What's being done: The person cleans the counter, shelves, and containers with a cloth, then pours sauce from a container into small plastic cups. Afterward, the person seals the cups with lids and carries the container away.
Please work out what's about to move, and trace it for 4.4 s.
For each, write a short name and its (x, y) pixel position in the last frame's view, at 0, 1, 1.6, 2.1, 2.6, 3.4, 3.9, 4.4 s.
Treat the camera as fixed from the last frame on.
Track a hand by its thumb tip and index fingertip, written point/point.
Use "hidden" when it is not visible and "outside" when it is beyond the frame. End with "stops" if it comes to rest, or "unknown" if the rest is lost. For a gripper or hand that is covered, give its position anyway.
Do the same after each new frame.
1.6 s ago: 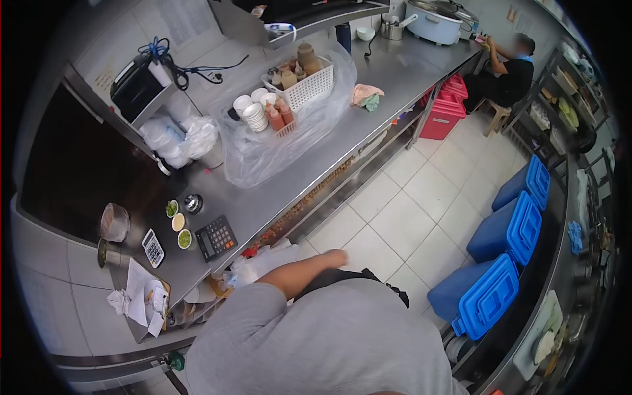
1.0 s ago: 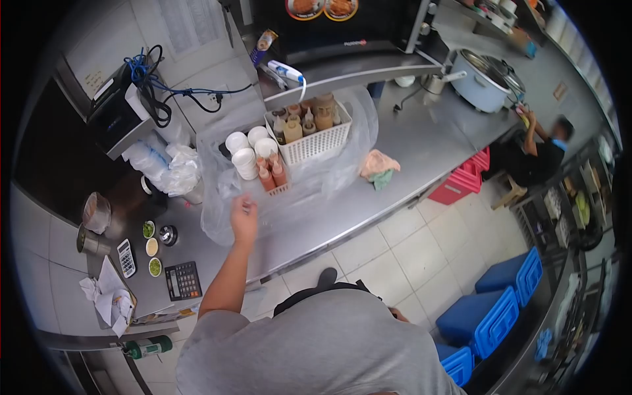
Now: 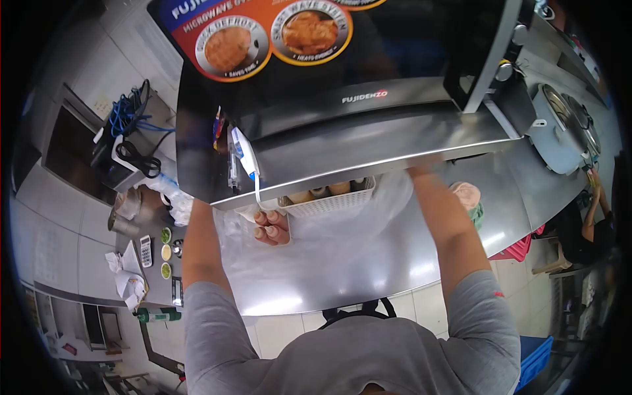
clear plastic sheet: (311, 222) (349, 229) (339, 246) (329, 246) (328, 233) (278, 193) (268, 189) (265, 193)
left hand: (210, 170)/(209, 166) (216, 280)/(212, 277) (207, 326)/(207, 331) (239, 343)/(239, 340) (261, 298)/(265, 297) (232, 316)/(235, 310) (200, 321)/(204, 315) (187, 295)/(177, 288)
right hand: (397, 133)/(404, 122) (490, 257)/(492, 253) (504, 269)/(505, 266) (450, 302)/(449, 299) (431, 261)/(423, 257) (263, 183)/(261, 185) (221, 198)/(234, 191) (201, 295)/(199, 282)

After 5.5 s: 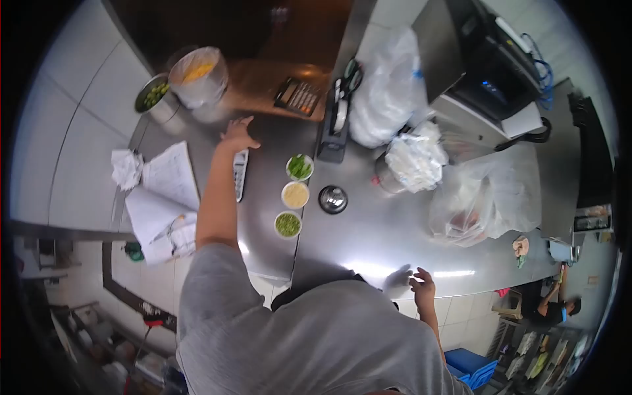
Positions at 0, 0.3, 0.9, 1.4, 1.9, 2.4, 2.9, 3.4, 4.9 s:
white calculator: (240, 175) (219, 190) (232, 300) hidden hidden hidden hidden hidden (228, 310)
clipboard with papers: (164, 202) (164, 202) (164, 202) (164, 202) (171, 208) (210, 126) (286, 105) (255, 131) (255, 131)
yellow plastic container: hidden hidden (254, 264) (254, 264) (254, 264) (254, 264) (254, 264) (254, 264) (242, 311)
left hand: (258, 146)/(252, 117) (219, 180)/(203, 164) (221, 301)/(218, 299) (231, 257)/(229, 253) (169, 253)/(168, 247) (177, 138)/(184, 126) (247, 111)/(244, 105) (261, 304)/(263, 302) (228, 323)/(227, 320)
right hand: (411, 280)/(418, 269) (410, 280)/(415, 268) (404, 295)/(403, 285) (360, 289)/(362, 280) (303, 257)/(306, 246) (329, 271)/(334, 262) (345, 314)/(350, 307) (346, 334)/(348, 327) (242, 322)/(240, 305)

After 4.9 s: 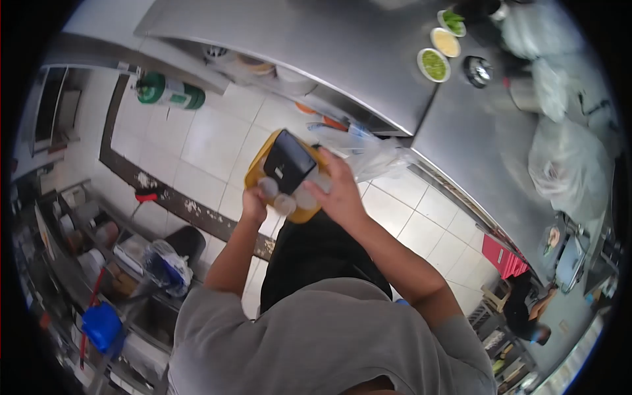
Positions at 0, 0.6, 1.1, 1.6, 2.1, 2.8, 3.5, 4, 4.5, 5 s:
white calculator: (288, 161) (538, 211) (526, 201) stops
yellow plastic container: (286, 178) (428, 174) (506, 139) stops
yellow plastic lid: (286, 184) (413, 173) (493, 144) stops
small clear plastic cup: hidden (297, 181) (297, 181) (297, 181) (297, 181) (297, 181) (309, 184) (314, 187) (323, 194) (345, 213)
stack of clear plastic cups: (318, 184) (468, 204) (528, 152) stops
stack of clear plastic cups: hidden (449, 165) (515, 129) stops
left hand: (262, 192)/(262, 186) (411, 201)/(411, 180) (486, 163)/(468, 166) (305, 225)/(297, 218) (312, 293)/(309, 292) (296, 228)/(292, 225) (319, 189)/(316, 186) (311, 107)/(282, 112) (279, 208)/(280, 214) (346, 232)/(340, 209)
right hand: (314, 182)/(324, 151) (544, 264)/(543, 264) (515, 223)/(525, 217) (511, 220)/(516, 213) (456, 245)/(462, 236) (404, 151)/(405, 122) (459, 155)/(471, 143) (415, 148)/(416, 119) (412, 152)/(414, 119) (413, 208)/(428, 171)

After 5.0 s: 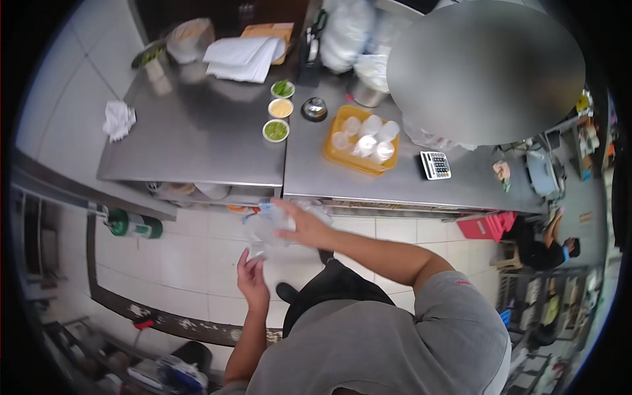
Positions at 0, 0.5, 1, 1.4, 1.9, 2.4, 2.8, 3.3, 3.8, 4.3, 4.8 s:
stack of clear plastic cups: (388, 130) (395, 129) (401, 128) (407, 127) (455, 126) (452, 145) (436, 139) (404, 118) (399, 122) (393, 127) (420, 114)
stack of clear plastic cups: (371, 125) (371, 125) (371, 125) (371, 125) (371, 125) (371, 125) (371, 125) (371, 125) (371, 125) (371, 125) (362, 135)
left hand: (261, 267)/(248, 253) (351, 172)/(334, 148) (366, 177)/(350, 154) (375, 162)/(367, 143) (442, 133)/(435, 109) (438, 137)/(433, 120) (420, 147)/(412, 142) (376, 131)/(375, 125) (380, 123)/(378, 113) (372, 140)/(363, 119) (365, 146)/(355, 125)
right hand: (282, 226)/(278, 200) (388, 130)/(388, 116) (398, 126)/(394, 120) (408, 132)/(410, 116) (464, 126)/(448, 119) (457, 145)/(440, 138) (446, 147)/(445, 126) (404, 129)/(399, 115) (389, 122)/(396, 122) (383, 127)/(386, 130) (417, 123)/(411, 120)

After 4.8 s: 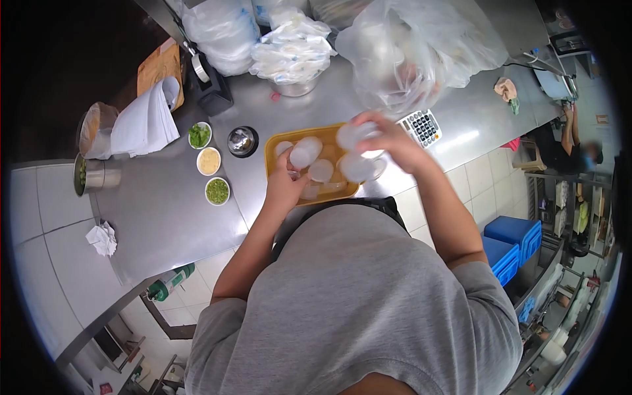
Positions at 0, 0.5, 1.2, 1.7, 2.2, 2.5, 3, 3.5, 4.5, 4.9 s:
yellow plastic container: (311, 164) (311, 164) (311, 164) (311, 164) (311, 164) (311, 164) (311, 164) (311, 164) (270, 182) (335, 371)
stack of clear plastic cups: (357, 143) (374, 136) stops
stack of clear plastic cups: (305, 152) (309, 148) (388, 115) (368, 110) (411, 127) (382, 113) (357, 136) (398, 106) (371, 135) (371, 135)
left hand: (310, 176)/(290, 149) (288, 165)/(281, 140) (302, 165)/(293, 142) (371, 124)/(361, 85) (323, 183)/(315, 158) (318, 122)/(324, 115) (331, 104)/(342, 101) (380, 104)/(385, 88) (243, 231)/(241, 209) (308, 383)/(299, 384)
right hand: (360, 146)/(356, 125) (318, 139)/(332, 124) (395, 101)/(386, 98) (370, 125)/(378, 82) (406, 109)/(397, 100) (392, 88)/(397, 79) (368, 118)/(375, 103) (399, 128)/(412, 94) (495, 111)/(503, 94) (514, 105)/(520, 98)

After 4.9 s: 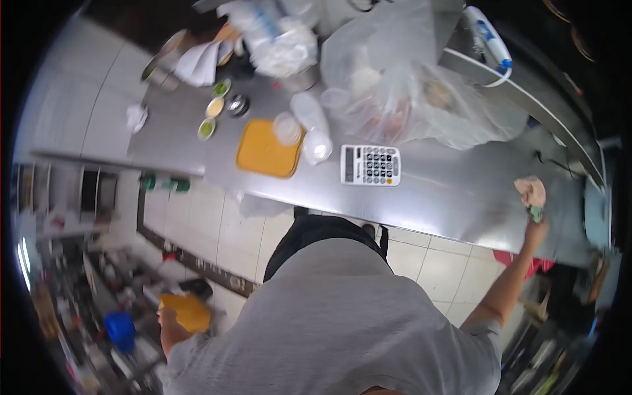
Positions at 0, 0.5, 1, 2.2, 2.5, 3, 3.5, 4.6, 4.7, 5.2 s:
yellow plastic container: (186, 312) (197, 303) (205, 277) (134, 242) (129, 227) (134, 212) (136, 141) stops
pink and green cloth: (531, 196) (494, 201) (195, 268) (172, 258) (142, 245) (146, 227) (207, 182) hidden hidden (153, 166)
large white lidded jar: hidden hidden (201, 160) (201, 160) (201, 160) (201, 160) hidden (149, 187) (143, 170) (150, 129)
left hand: (165, 304)/(161, 300) (189, 307)/(177, 303) (185, 290)/(171, 275) (131, 248)/(121, 242) (122, 239)/(119, 236) (124, 207)/(124, 199) (123, 150)/(126, 151) (124, 212)/(132, 189) (120, 199)/(125, 174) (166, 175)/(171, 170)
right hand: (531, 211)/(542, 207) (490, 215)/(495, 205) (199, 289)/(189, 281) (158, 250)/(161, 249) (140, 243)/(143, 241) (145, 229)/(144, 224) (207, 173)/(212, 170) (136, 199)/(147, 191) (130, 176)/(141, 167) (149, 175)/(154, 168)

